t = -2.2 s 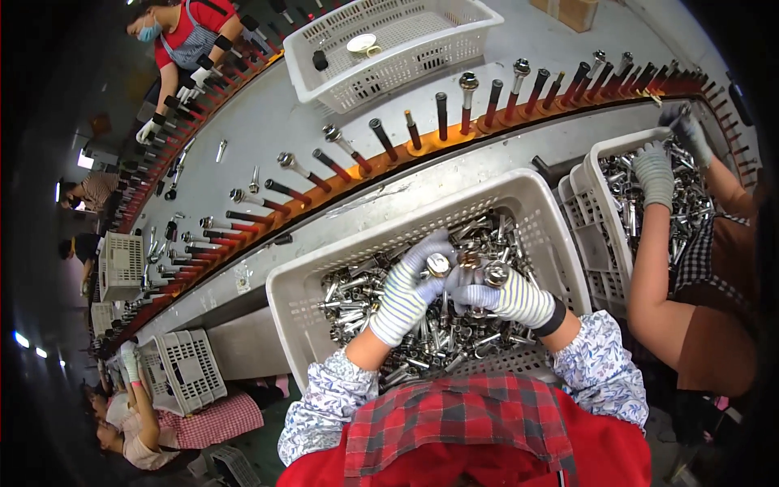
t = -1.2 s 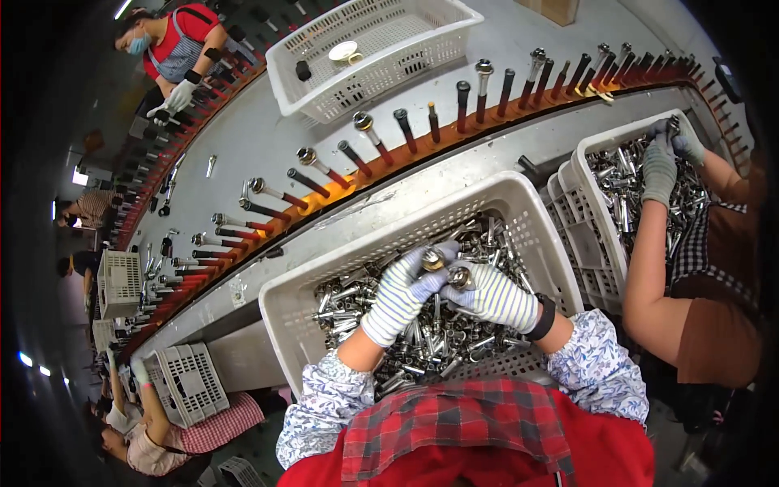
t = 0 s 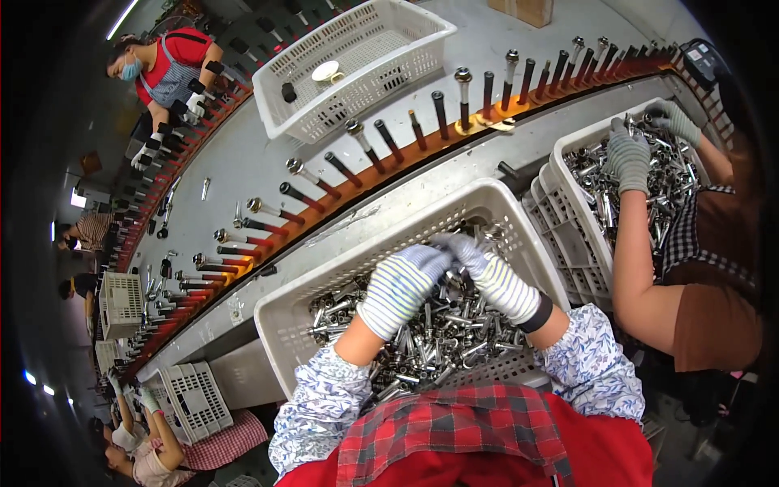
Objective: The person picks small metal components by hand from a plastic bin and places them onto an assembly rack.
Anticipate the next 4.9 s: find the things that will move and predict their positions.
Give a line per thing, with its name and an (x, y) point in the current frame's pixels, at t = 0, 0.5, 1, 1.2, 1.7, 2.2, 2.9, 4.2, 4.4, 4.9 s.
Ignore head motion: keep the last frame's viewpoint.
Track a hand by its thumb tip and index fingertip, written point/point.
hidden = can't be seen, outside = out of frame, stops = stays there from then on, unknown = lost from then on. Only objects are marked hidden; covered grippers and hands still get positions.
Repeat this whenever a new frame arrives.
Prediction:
chrome valve stem: hidden (336, 138) (272, 194) (272, 194) (272, 194) (272, 194) hidden hidden hidden hidden
chrome valve stem: hidden (570, 100) (454, 79) (383, 114) (383, 114) (383, 114) (383, 114) hidden hidden hidden
chrome valve stem: hidden hidden hidden hidden hidden hidden (336, 123) (272, 184) (272, 184) hidden
chrome valve stem: hidden hidden hidden hidden hidden hidden (447, 230) (348, 120) (325, 151) (326, 157)
chrome valve stem: hidden hidden hidden hidden hidden hidden (466, 240) (342, 131) (318, 161) (388, 132)
left hand: (432, 272)/(443, 255) (347, 149)/(346, 141) (339, 320)/(334, 297) (354, 382)/(342, 347) (392, 342)/(375, 316) (398, 311)/(379, 274) (363, 132)/(360, 121) (360, 134)/(336, 117) (339, 156)/(318, 144) (402, 141)/(383, 120)
right hand: (454, 244)/(437, 240) (535, 83)/(520, 71) (457, 116)/(455, 103) (419, 258)/(398, 240) (435, 360)/(410, 360) (456, 303)/(447, 291) (467, 225)/(449, 220) (431, 251)/(424, 256) (433, 251)/(426, 254) (459, 223)/(443, 221)

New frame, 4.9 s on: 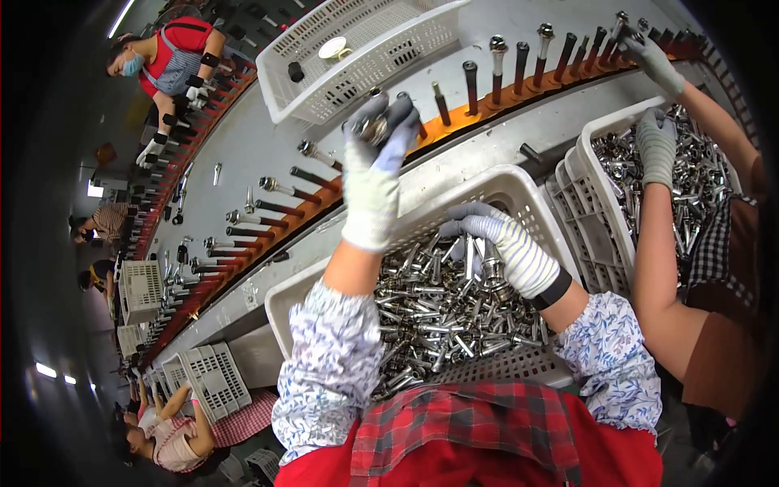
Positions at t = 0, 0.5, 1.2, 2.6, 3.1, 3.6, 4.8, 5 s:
chrome valve stem: (372, 128) (334, 112) (271, 191) hidden hidden hidden hidden hidden
chrome valve stem: (472, 256) (466, 237) (433, 257) hidden (335, 115) (296, 164) (236, 218) (236, 218)
chrome valve stem: hidden (494, 262) (460, 281) (480, 297) (323, 136) (289, 181) (317, 153) (317, 153)
left hand: (399, 129)/(378, 105) (361, 107)/(345, 98) (444, 276)/(442, 258) (487, 302)/(486, 249) (358, 118)/(338, 101) (311, 169)/(299, 162) (349, 200)/(334, 179) (402, 273)/(409, 257)
right hand: (469, 219)/(452, 213) (474, 202)/(453, 204) (442, 233)/(431, 227) (470, 239)/(448, 239) (432, 256)/(426, 267) (444, 288)/(444, 282) (484, 301)/(470, 283) (477, 300)/(466, 288)

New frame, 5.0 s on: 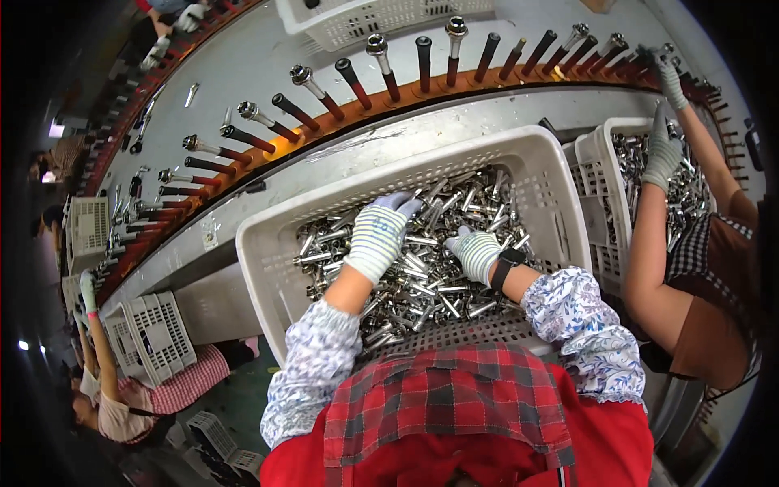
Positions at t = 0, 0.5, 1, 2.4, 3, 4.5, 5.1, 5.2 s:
chrome valve stem: hidden hidden (352, 40) (231, 120) hidden hidden hidden hidden
chrome valve stem: hidden (452, 260) (477, 222) (477, 220) (228, 129) hidden hidden hidden
chrome valve stem: hidden hidden (489, 206) (504, 203) (222, 146) hidden hidden hidden
chrome valve stem: hidden hidden (513, 170) (540, 167) (540, 83) hidden hidden hidden
chrome valve stem: hidden hidden hidden hidden hidden (379, 37) (304, 68) (304, 68)
left hand: (401, 217)/(412, 201) (424, 220)/(431, 207) (355, 57)/(356, 53) (478, 196)/(501, 176) (254, 131)/(249, 121) (406, 46)/(410, 37) (417, 213)/(412, 174) (433, 229)/(442, 196)
right hand: (467, 261)/(456, 247) (458, 288)/(443, 250) (495, 201)/(493, 192) (531, 174)/(495, 180) (490, 78)/(481, 65) (451, 288)/(430, 255) (477, 251)/(456, 233) (472, 255)/(454, 239)

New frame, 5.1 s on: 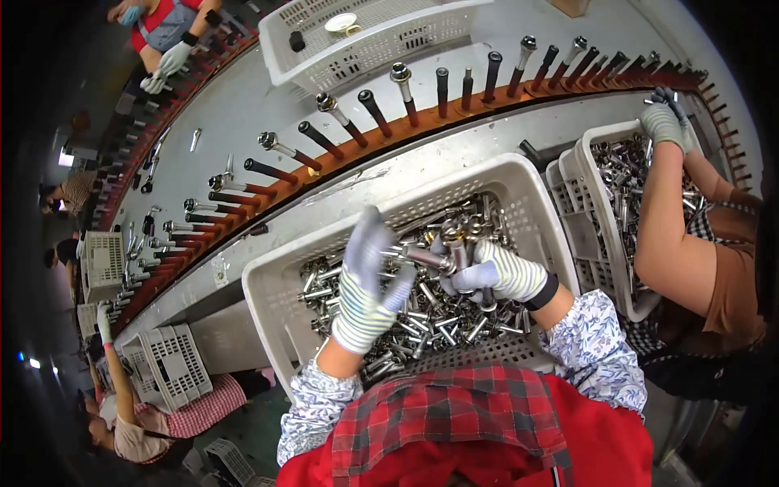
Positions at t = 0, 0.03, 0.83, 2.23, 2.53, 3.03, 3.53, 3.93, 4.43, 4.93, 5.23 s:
chrome valve stem: (424, 257) (428, 260) (320, 113) hidden hidden hidden hidden hidden hidden hidden hidden
chrome valve stem: (458, 253) (455, 254) (483, 216) (325, 185) (272, 127) (240, 176) hidden hidden hidden hidden hidden
chrome valve stem: hidden hidden (456, 235) (312, 204) (265, 148) (233, 213) (300, 107) (280, 142) (280, 142) hidden hidden
chrome valve stem: hidden hidden (507, 233) (460, 262) (471, 241) (472, 239) (472, 224) (458, 230) (373, 198) (304, 116) (293, 134)
chrome valve stem: hidden hidden hidden hidden hidden hidden hidden (482, 206) (495, 198) (559, 51) (491, 39)
left hand: (398, 251)/(389, 216) (413, 265)/(415, 235) (359, 104)/(361, 96) (356, 190)/(353, 175) (296, 128)/(292, 117) (249, 192)/(249, 185) (329, 101)/(330, 95) (325, 186)/(289, 159) (397, 196)/(400, 179) (320, 117)/(323, 110) (298, 160)/(288, 150)
right hand: (458, 282)/(441, 265) (454, 286)/(440, 270) (477, 272)/(454, 246) (444, 275)/(438, 276) (451, 252)/(453, 268) (452, 241)/(447, 262) (452, 235)/(453, 267) (467, 213)/(450, 234) (478, 214)/(452, 243) (510, 47)/(514, 61) (462, 54)/(473, 62)

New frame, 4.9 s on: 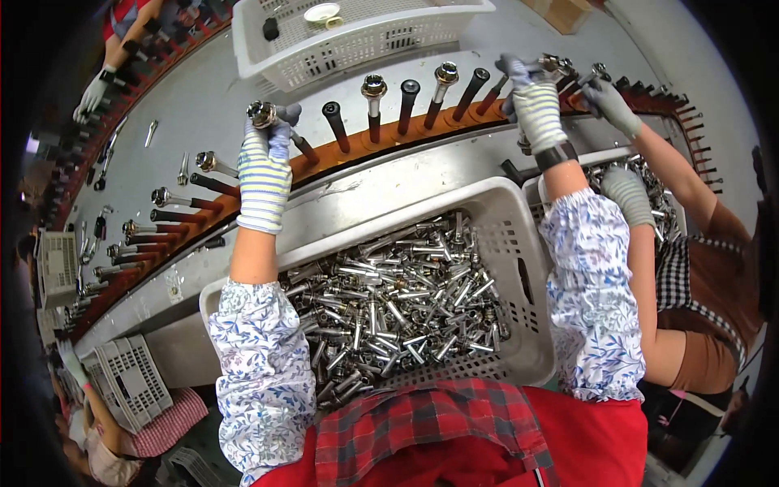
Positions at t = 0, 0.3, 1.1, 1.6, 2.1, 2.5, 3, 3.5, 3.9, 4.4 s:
chrome valve stem: (262, 116) (248, 136) (200, 171) (200, 171) hidden hidden hidden hidden hidden hidden
chrome valve stem: (551, 66) (481, 45) (473, 61) (473, 61) (473, 61) (473, 61) hidden hidden hidden hidden
chrome valve stem: hidden hidden hidden hidden (394, 135) (283, 108) (155, 219) hidden hidden hidden
chrome valve stem: hidden hidden hidden hidden hidden hidden (434, 340) (412, 332) (330, 115) (257, 130)
chrome valve stem: hidden hidden hidden hidden hidden hidden hidden (456, 331) (512, 253) (465, 280)
chrome valve stem: hidden hidden hidden hidden hidden hidden hidden (491, 359) (590, 281) (517, 295)
left hand: (282, 120)/(286, 112) (253, 168)/(242, 156) (359, 288)/(358, 278) (364, 293)/(359, 279) (390, 162)/(379, 121) (305, 113)/(305, 103) (380, 322)/(389, 293) (422, 336)/(412, 309) (342, 104)/(339, 95) (262, 120)/(253, 111)
right hand: (505, 57)/(503, 71) (452, 58)/(458, 67) (400, 317)/(405, 303) (445, 335)/(442, 325) (444, 343)/(439, 334) (445, 347)/(441, 337) (439, 342)/(414, 302) (477, 307)/(437, 258) (543, 260)/(517, 233) (492, 271)/(483, 254)

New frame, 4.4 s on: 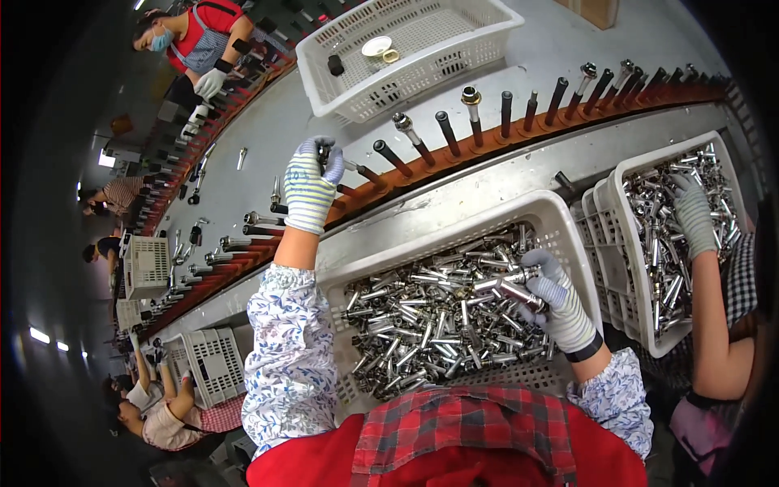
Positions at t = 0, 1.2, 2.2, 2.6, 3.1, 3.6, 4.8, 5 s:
chrome valve stem: (497, 284) (346, 163) (257, 213) (257, 213) hidden hidden hidden hidden
chrome valve stem: (523, 296) (441, 309) (389, 125) (340, 167) (340, 167) (340, 167) hidden hidden
chrome valve stem: hidden hidden hidden hidden hidden (301, 214) (264, 217) hidden
chrome valve stem: hidden hidden hidden hidden hidden hidden (389, 219) (321, 160)
left hand: (337, 150)/(329, 143) (360, 166)/(365, 153) (396, 329)/(397, 312) (416, 331)/(416, 327) (415, 322)/(415, 317) (349, 201)/(346, 180) (405, 236)/(390, 205) (334, 167)/(331, 155)
right hand: (531, 279)/(526, 262) (467, 316)/(459, 278) (400, 133)/(400, 132) (423, 289)/(411, 269) (446, 279)/(439, 261) (465, 322)/(460, 293) (467, 284)/(468, 274) (463, 287)/(468, 260)

